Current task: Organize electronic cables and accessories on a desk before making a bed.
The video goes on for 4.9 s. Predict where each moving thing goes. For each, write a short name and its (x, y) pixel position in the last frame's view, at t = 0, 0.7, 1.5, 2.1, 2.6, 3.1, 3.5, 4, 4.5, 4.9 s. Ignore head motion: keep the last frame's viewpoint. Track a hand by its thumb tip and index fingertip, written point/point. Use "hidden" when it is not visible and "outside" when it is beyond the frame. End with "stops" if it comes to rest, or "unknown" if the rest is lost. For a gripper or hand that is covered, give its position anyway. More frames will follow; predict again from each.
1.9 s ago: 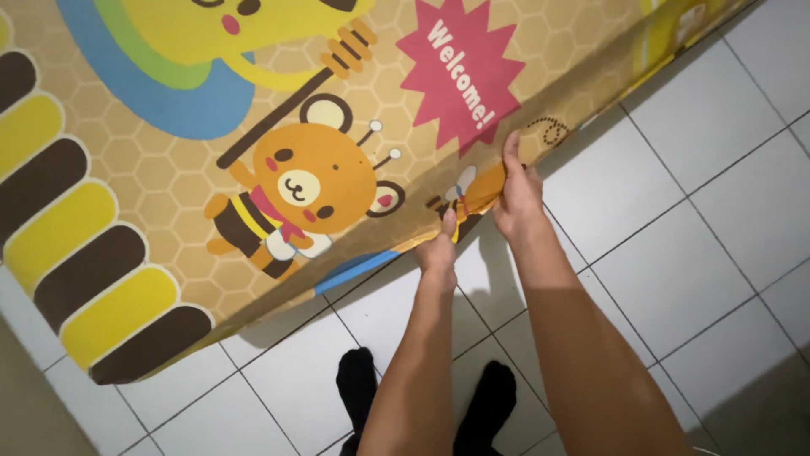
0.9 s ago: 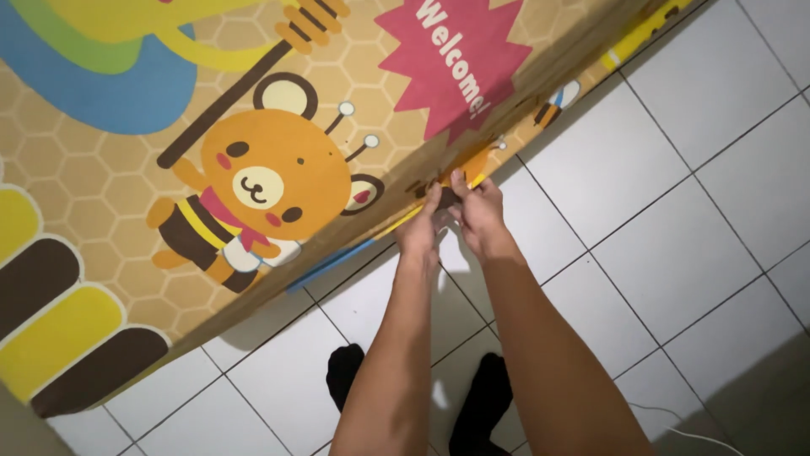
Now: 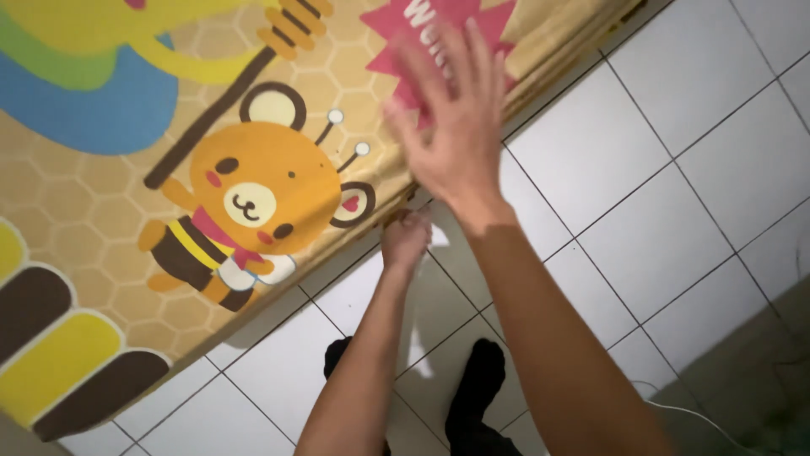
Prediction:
yellow bear-and-bee print bed sheet: (234, 152) outside outside outside outside outside outside outside outside outside
left hand: (420, 215)/(425, 227) (467, 12)/outside outside outside outside outside outside outside outside outside
right hand: (399, 90)/(420, 30) (445, 106)/(448, 78) outside outside outside outside outside outside outside outside

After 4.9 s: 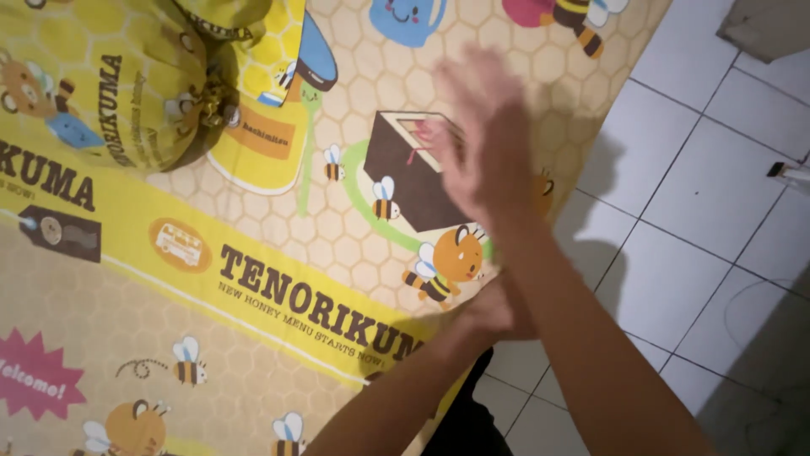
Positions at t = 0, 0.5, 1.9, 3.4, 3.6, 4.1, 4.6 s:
yellow bear-and-bee print bed sheet: (285, 234) (286, 251) outside outside outside outside outside
left hand: (567, 298)/(576, 268) (456, 132)/(442, 76) outside/(383, 446) outside outside outside outside
right hand: (435, 118)/(452, 71) (519, 204)/(558, 167) (249, 454)/(228, 427) outside outside outside outside

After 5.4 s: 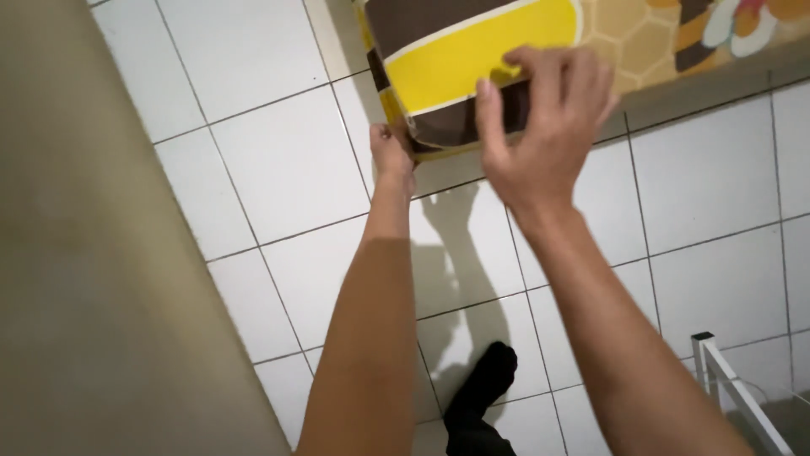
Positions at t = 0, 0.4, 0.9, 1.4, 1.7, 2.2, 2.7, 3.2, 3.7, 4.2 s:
yellow bear-and-bee print bed sheet: (557, 51) (558, 43) (583, 4) outside outside outside stops
left hand: (399, 115)/(398, 121) (397, 149)/(396, 140) outside (494, 86)/(498, 14) (471, 29)/outside (510, 80)/outside (449, 202)/(453, 139) (502, 88)/(506, 2) (334, 149)/(309, 76) unknown
right hand: (494, 84)/(522, 64) (445, 58)/outside (450, 119)/(453, 88) outside (475, 98)/(479, 21) (589, 169)/(587, 167) (552, 3)/outside (493, 162)/(498, 160) (383, 174)/(369, 115) unknown

